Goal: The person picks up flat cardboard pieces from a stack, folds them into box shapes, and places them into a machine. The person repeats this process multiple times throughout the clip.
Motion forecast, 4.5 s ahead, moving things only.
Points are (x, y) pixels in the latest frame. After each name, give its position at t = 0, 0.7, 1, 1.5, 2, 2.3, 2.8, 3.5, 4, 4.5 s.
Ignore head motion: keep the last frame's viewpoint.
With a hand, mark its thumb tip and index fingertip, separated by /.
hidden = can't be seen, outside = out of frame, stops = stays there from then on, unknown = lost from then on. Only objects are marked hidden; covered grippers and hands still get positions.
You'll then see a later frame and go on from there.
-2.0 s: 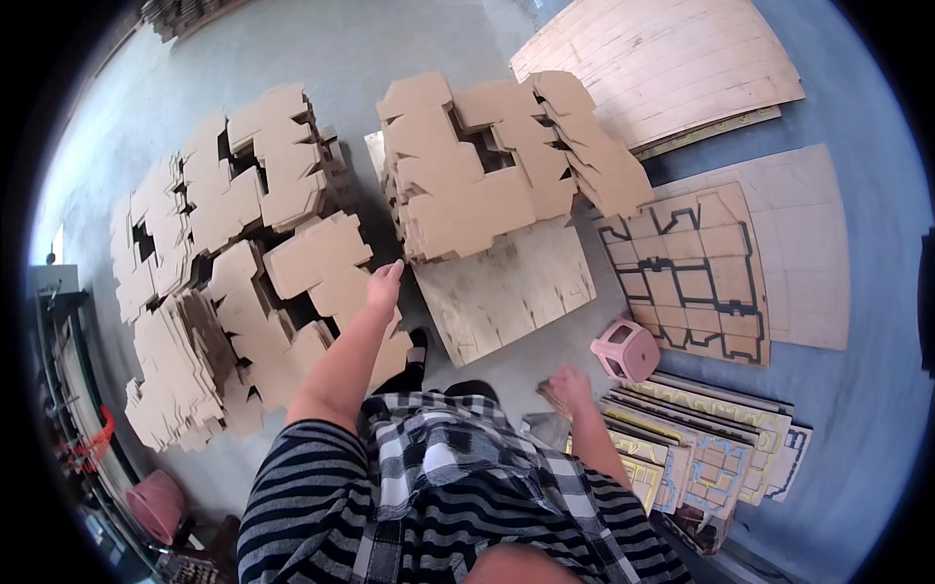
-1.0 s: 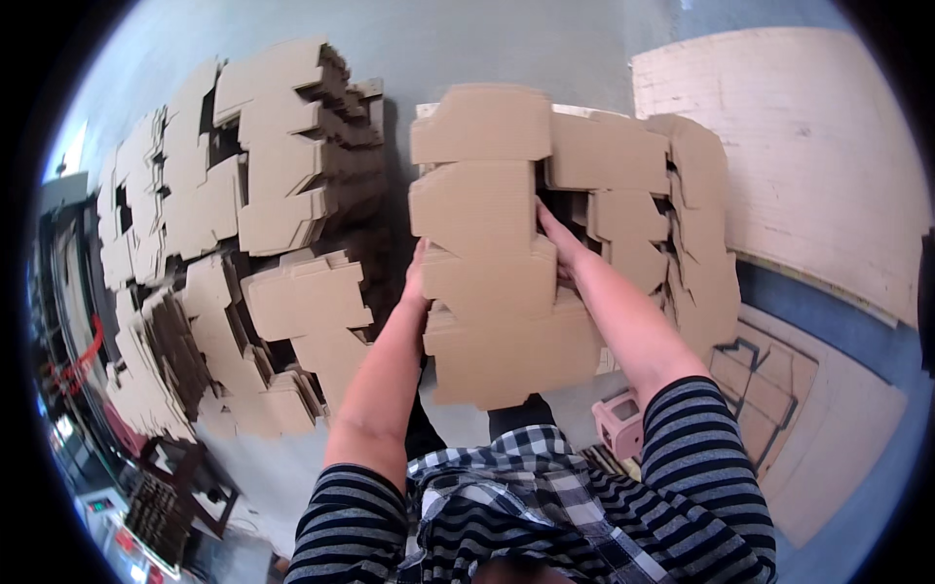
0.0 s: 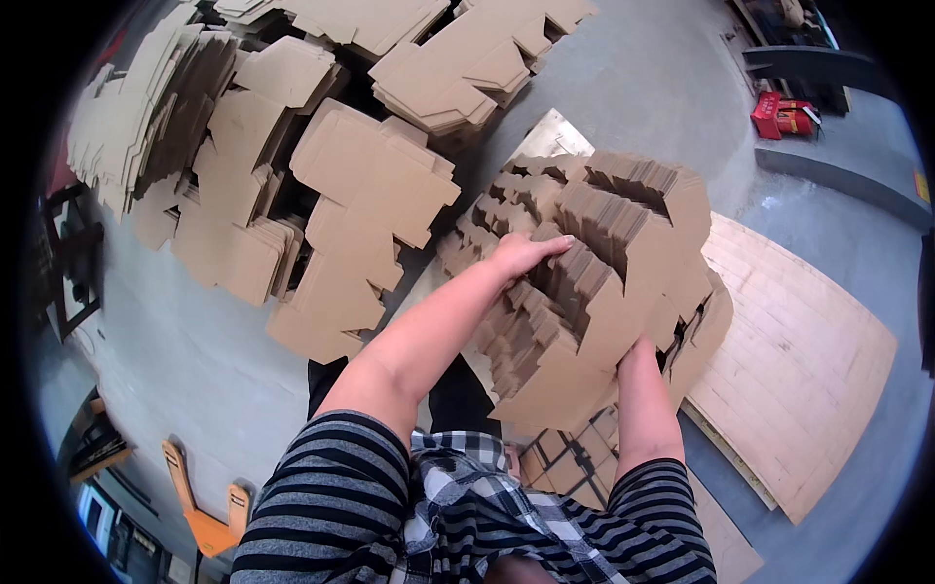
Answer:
bundle of flat die-cut cardboard blanks: (602, 285) (604, 307) (621, 312) (299, 54) hidden (100, 98) hidden hidden hidden hidden
bundle of flat die-cut cardboard blanks: (690, 299) (690, 299) (690, 299) (690, 299) (690, 299) (690, 299) (690, 299) (690, 299) (690, 299) (663, 336)
left hand: (567, 242)/(539, 246) (557, 287)/(550, 267) (536, 294)/(548, 265) (106, 226)/(175, 147) unknown

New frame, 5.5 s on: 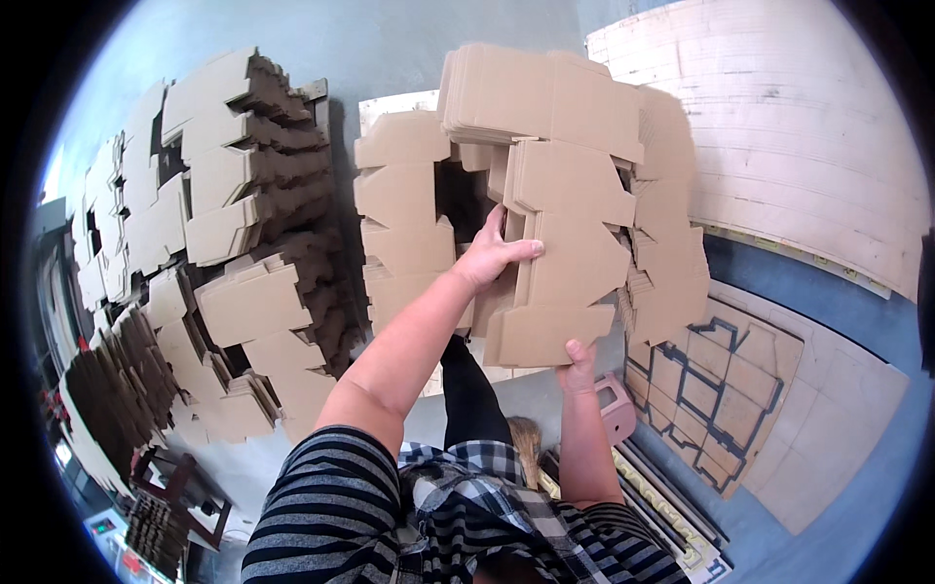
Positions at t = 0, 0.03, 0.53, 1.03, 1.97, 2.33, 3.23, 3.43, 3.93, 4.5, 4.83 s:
bundle of flat die-cut cardboard blanks: (555, 207) (552, 207) (442, 282) (162, 474) (102, 521) outside hidden hidden (130, 544) (100, 503) (76, 466)
left hand: (540, 246)/(512, 206) (538, 247)/(509, 205) (405, 364)/(427, 256) (196, 553)/(176, 445) unknown
right hand: (571, 343)/(576, 309) (569, 344)/(575, 309) (509, 466)/(551, 400) (277, 519)/(258, 417) outside/(141, 536) outside unknown

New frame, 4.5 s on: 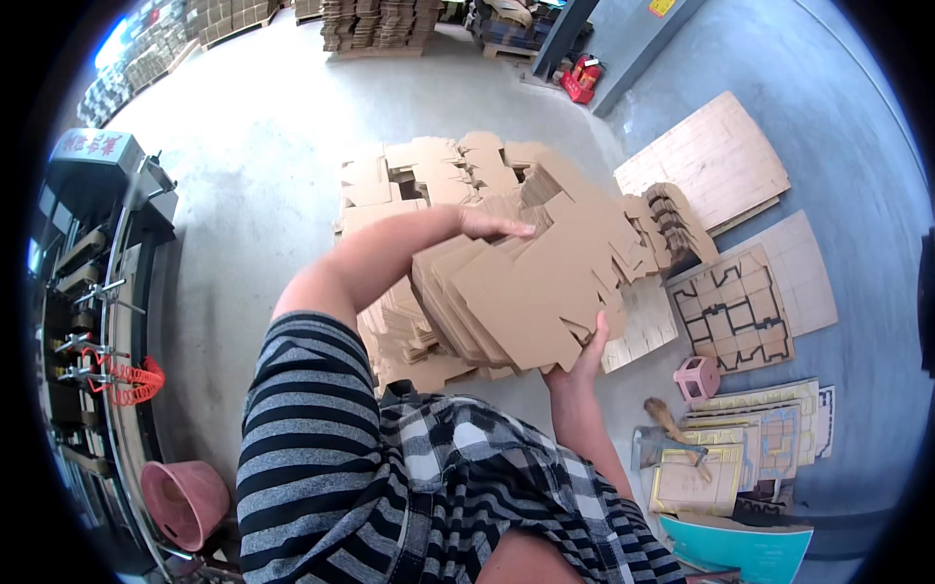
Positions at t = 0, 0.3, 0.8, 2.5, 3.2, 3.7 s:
bundle of flat die-cut cardboard blanks: (538, 270) (478, 244) (500, 228) (500, 228) (500, 228) hidden
left hand: (539, 230)/(531, 249) (415, 147)/(415, 174) (389, 144)/(386, 139) (710, 327)/(705, 318) (680, 238)/(669, 242) (661, 218)/(644, 221)
right hand: (605, 314)/(572, 291) (531, 296)/(500, 299) (500, 327)/(493, 314) (686, 404)/(682, 409) (694, 267)/(684, 275) (683, 246)/(675, 253)

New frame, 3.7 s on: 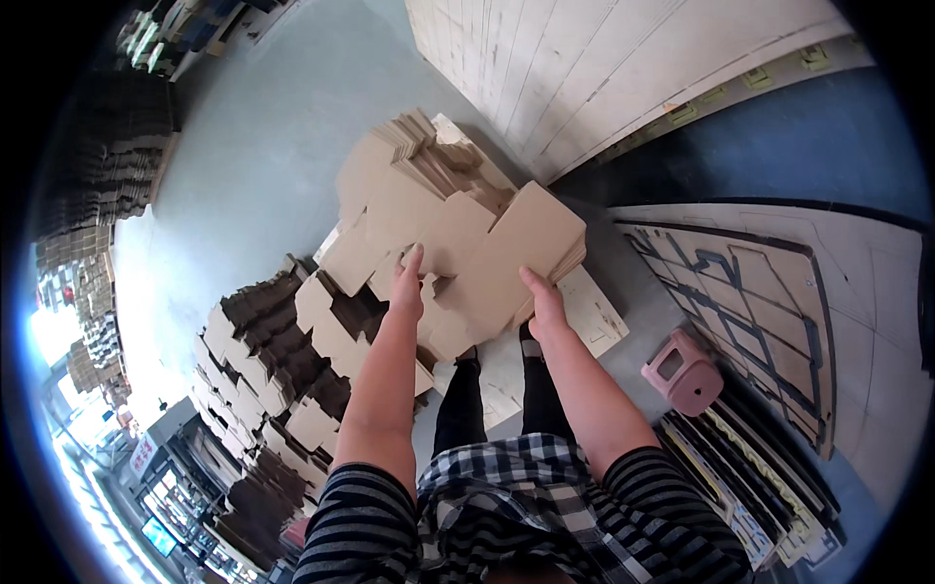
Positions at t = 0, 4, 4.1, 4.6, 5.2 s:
bundle of flat die-cut cardboard blanks: (456, 234) (486, 239) (452, 255) (325, 372) (234, 476)
left hand: (419, 248)/(410, 249) (460, 249)/(475, 231) (450, 258)/(466, 238) (368, 336)/(386, 300) (261, 450)/(255, 416)

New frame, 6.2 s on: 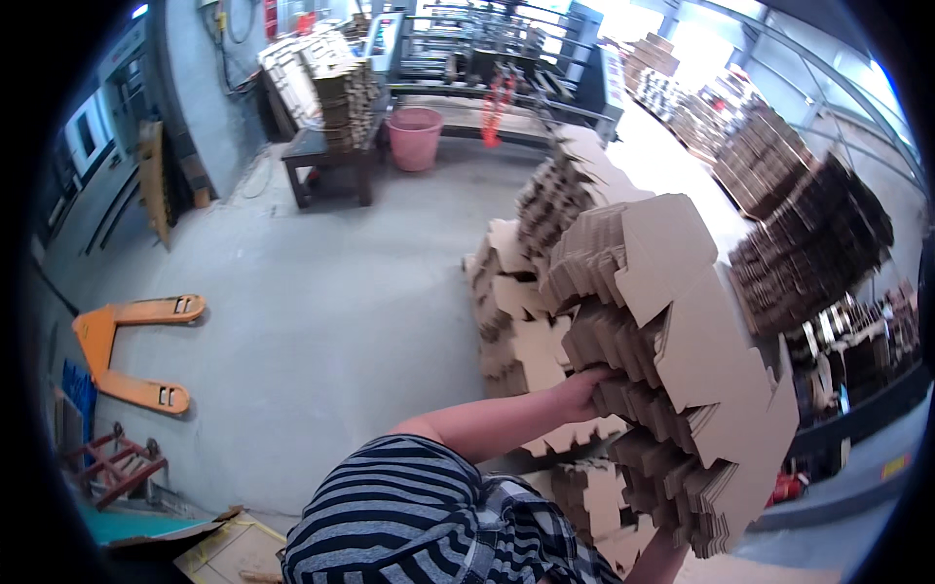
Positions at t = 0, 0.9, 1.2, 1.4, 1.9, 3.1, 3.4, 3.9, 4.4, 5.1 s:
bundle of flat die-cut cardboard blanks: (679, 365) (525, 156) (595, 145) (636, 147) (659, 172) (655, 201) (651, 195) (652, 167) (655, 195) (651, 150)
right hand: (685, 438)/(672, 428) (597, 223)/(595, 217) (635, 214)/(638, 208) (658, 204)/(659, 195) (691, 237)/(681, 230) (690, 270)/(694, 276) (690, 264)/(691, 267) (709, 241)/(704, 233) (723, 269)/(708, 257) (727, 196)/(724, 213)

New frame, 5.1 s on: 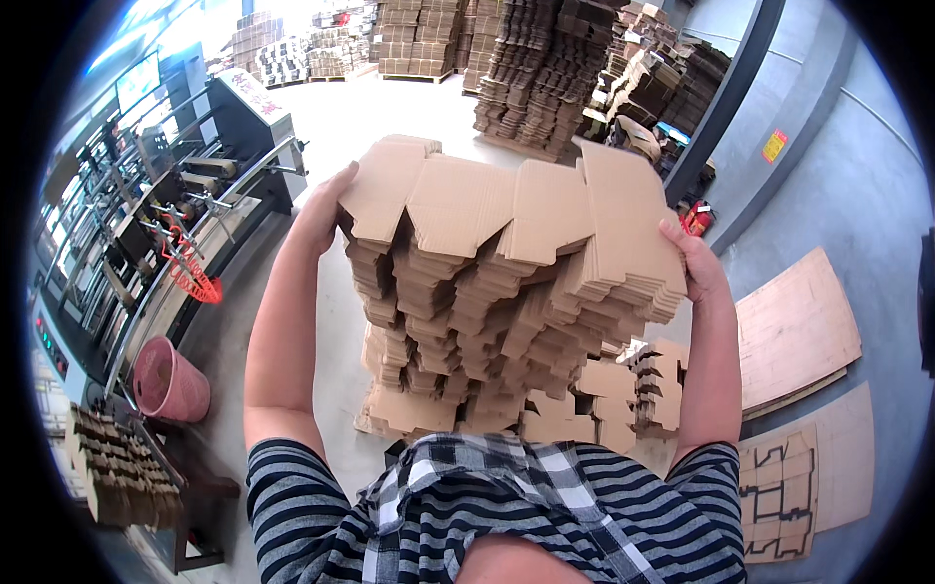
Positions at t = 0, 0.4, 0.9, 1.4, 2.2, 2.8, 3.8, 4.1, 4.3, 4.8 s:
bundle of flat die-cut cardboard blanks: (504, 216) (518, 196) (531, 198) (531, 193) (534, 190) (541, 207) (554, 201) stops
left hand: (356, 163)/(366, 175) (354, 156)/(358, 149) (336, 164)/(322, 124) (354, 162)/(339, 124) (365, 157)/(358, 130) (471, 158)/(399, 47) (566, 231)/(522, 177) (569, 231)/(530, 177) stops
right hand: (666, 222)/(650, 226) (693, 209)/(673, 200) (686, 257)/(688, 225) (670, 262)/(672, 227) (673, 244)/(675, 214) (673, 256)/(677, 225) (727, 119)/(725, 95) (669, 114)/(682, 113) (667, 111)/(675, 107) (724, 103)/(731, 108)

